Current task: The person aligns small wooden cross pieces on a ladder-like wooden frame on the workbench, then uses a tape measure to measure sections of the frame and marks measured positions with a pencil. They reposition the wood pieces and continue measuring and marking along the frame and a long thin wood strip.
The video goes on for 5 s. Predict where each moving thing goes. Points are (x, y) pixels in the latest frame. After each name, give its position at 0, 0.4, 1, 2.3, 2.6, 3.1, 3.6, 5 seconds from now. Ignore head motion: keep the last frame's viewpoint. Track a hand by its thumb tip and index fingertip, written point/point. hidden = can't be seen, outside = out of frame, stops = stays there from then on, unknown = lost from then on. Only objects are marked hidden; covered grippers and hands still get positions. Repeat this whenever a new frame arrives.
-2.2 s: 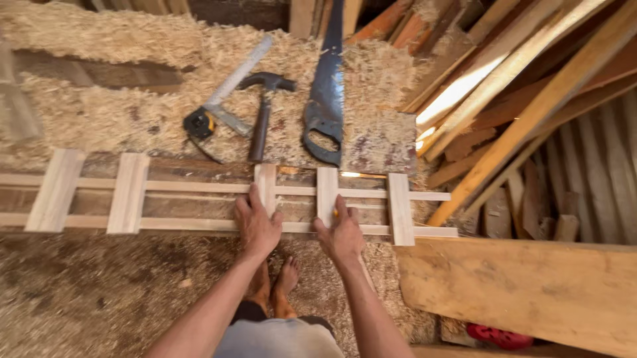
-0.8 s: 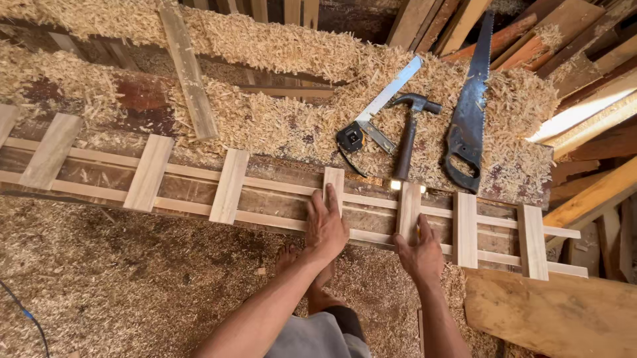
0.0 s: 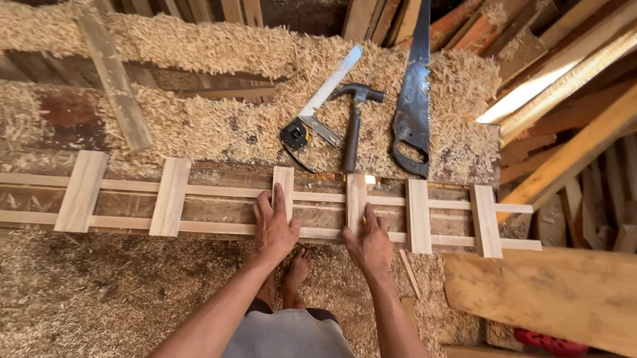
yellow pencil: (363, 220) (359, 221) (357, 219) hidden (246, 211) (239, 208) (174, 215) hidden
small wooden cross piece: (170, 197) (170, 197) (170, 197) (217, 193) (223, 191) (223, 193) (210, 196) (210, 196)
small wooden cross piece: (81, 191) (81, 191) (81, 191) (81, 191) (81, 191) (98, 180) (126, 192) (126, 192)
small wooden cross piece: outside outside outside outside outside outside outside (45, 180)
left hand: (292, 221)/(274, 186) (295, 222)/(274, 185) (293, 222)/(272, 186) (240, 215)/(216, 182) (228, 200)/(206, 174) (146, 204)/(124, 172) (135, 196)/(103, 163) outside
right hand: (345, 231)/(372, 202) (344, 233)/(369, 204) (338, 231)/(365, 203) (288, 221)/(315, 185) (223, 216)/(246, 183) (218, 218)/(251, 191) (149, 219)/(190, 194) (69, 210)/(111, 185)

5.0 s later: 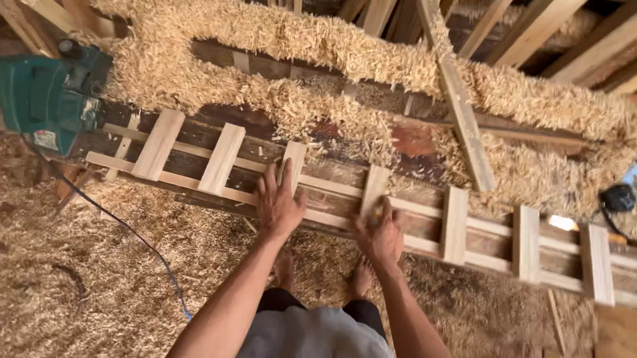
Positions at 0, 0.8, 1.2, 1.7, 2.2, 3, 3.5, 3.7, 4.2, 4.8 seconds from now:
yellow pencil: hidden (322, 201) (315, 197) (324, 199) (265, 178) (268, 184) (322, 206) (319, 208) hidden hidden
small wooden cross piece: (290, 171) (300, 183) (309, 181) (317, 184) (313, 186) (313, 186) (308, 184) (303, 186) (293, 184) (293, 184)
small wooden cross piece: (222, 158) (222, 158) (236, 158) (240, 160) (252, 160) (253, 164) (240, 161) (237, 163) (225, 161) (225, 161)
small wooden cross piece: (158, 144) (158, 144) (158, 144) (158, 144) (166, 136) (139, 143) stops
left hand: (300, 193)/(286, 161) (266, 185)/(246, 156) (247, 186)/(232, 159) (253, 191)/(242, 159) (193, 166)/(170, 139) (198, 176)/(176, 145) (249, 191)/(236, 157) (248, 193)/(234, 160) (250, 192)/(232, 156) (298, 207)/(298, 174)
right hand: (356, 220)/(386, 203) (295, 203)/(328, 184) (297, 205)/(327, 176) (301, 203)/(336, 183) (241, 184)/(278, 164) (243, 180)/(280, 169) (301, 211)/(329, 201) (298, 212)/(325, 200) (319, 206)/(351, 202) (350, 226)/(386, 227)

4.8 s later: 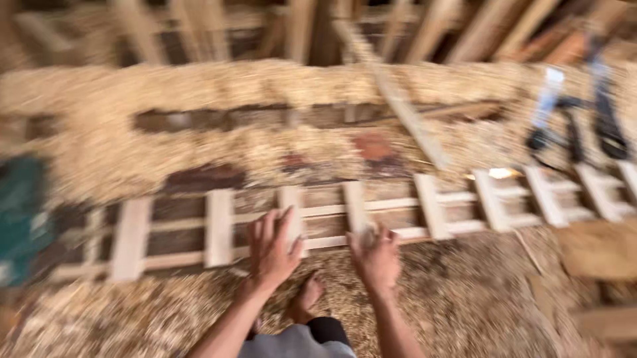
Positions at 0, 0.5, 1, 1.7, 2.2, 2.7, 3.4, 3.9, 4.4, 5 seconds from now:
black and yellow tape measure: (538, 140) (538, 140) (538, 140) (556, 151) outside (619, 205) (614, 204) (621, 204) stops
yellow pencil: hidden (473, 242) (538, 245) outside outside outside outside outside outside outside
left hand: (300, 239)/(289, 209) (440, 225)/(450, 199) (520, 172)/(521, 146) (547, 144)/(542, 137) outside (624, 205)/(611, 202) (618, 207)/(612, 204) stops
right hand: (351, 237)/(381, 227) (468, 237)/(461, 228) (538, 233)/(519, 227) outside/(612, 184) outside outside outside outside/(635, 217) outside outside

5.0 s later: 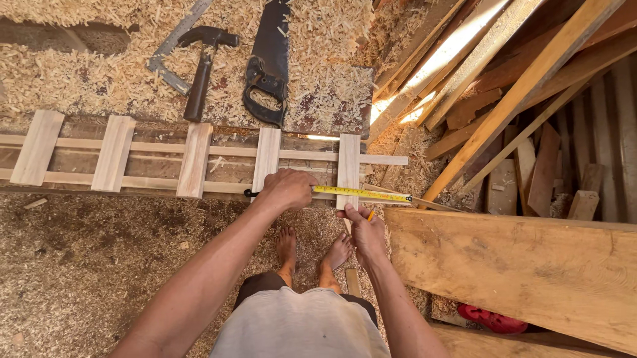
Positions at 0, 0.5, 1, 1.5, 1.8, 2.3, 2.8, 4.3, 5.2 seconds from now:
black and yellow tape measure: (301, 189) (300, 189) (300, 188) (301, 189) (302, 189) (303, 190) (303, 191) (154, 182) outside
yellow pencil: (370, 216) (369, 215) (365, 215) (364, 213) (363, 214) (385, 199) (371, 209) (182, 177) hidden
left hand: (302, 194)/(315, 191) (302, 193)/(314, 192) (306, 193)/(314, 196) (306, 195)/(314, 192) (307, 196)/(316, 190) (305, 196)/(313, 192) (303, 196)/(312, 191) (155, 158)/(171, 158) outside
right hand: (349, 205)/(346, 209) (347, 206)/(343, 211) (345, 207)/(341, 214) (343, 205)/(339, 211) (343, 205)/(340, 211) (390, 193)/(379, 192) (359, 206)/(357, 214) (162, 169)/(161, 162) outside

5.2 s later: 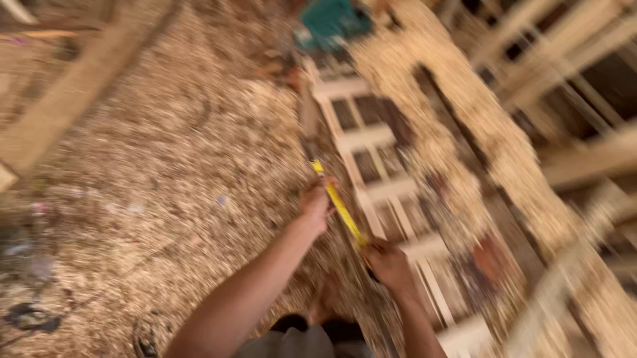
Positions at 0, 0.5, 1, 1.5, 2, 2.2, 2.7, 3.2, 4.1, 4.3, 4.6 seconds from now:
black and yellow tape measure: (372, 255) (363, 166) (351, 157) (349, 156) (346, 166) (348, 168) (349, 161) (350, 165) stops
small wooden cross piece: (340, 88) (340, 88) (340, 88) (340, 88) (347, 116) (348, 121) (348, 125) (350, 130) (352, 138) stops
left hand: (320, 179)/(330, 183) (322, 100)/(319, 106) (320, 102)/(316, 86) (345, 104)/(346, 101) (350, 135)/(355, 124) (350, 138)/(357, 129) (352, 139)/(358, 128) stops
right hand: (367, 248)/(371, 244) (359, 159)/(359, 163) (350, 151)/(349, 157) (350, 147)/(346, 153) (346, 158)/(343, 164) (349, 161)/(345, 166) (348, 154)/(344, 159) (349, 157)/(345, 163) stops

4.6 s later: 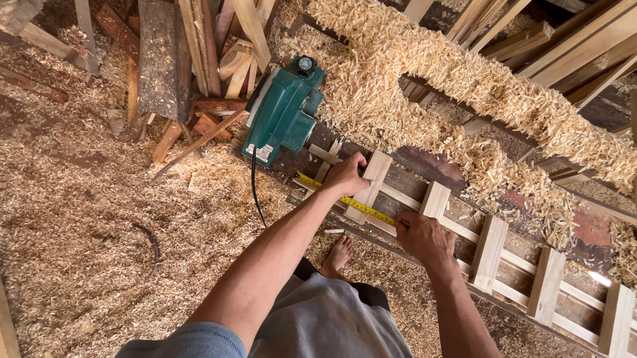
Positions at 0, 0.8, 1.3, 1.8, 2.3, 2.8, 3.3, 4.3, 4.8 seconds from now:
black and yellow tape measure: (410, 231) (418, 229) (370, 182) (325, 186) (340, 192) (429, 260) (548, 354) outside outside
yellow pencil: hidden hidden (473, 245) (459, 244) (447, 243) (490, 304) outside outside outside
left hand: (370, 186)/(362, 166) (415, 178)/(412, 175) (384, 191)/(376, 194) (332, 190)/(325, 197) (349, 198)/(340, 206) (439, 266)/(429, 269) outside/(545, 357) outside outside
right hand: (404, 224)/(400, 230) (428, 209)/(418, 209) (465, 218)/(457, 211) (413, 228)/(415, 229) (430, 230)/(426, 233) (480, 288)/(476, 283) outside outside outside

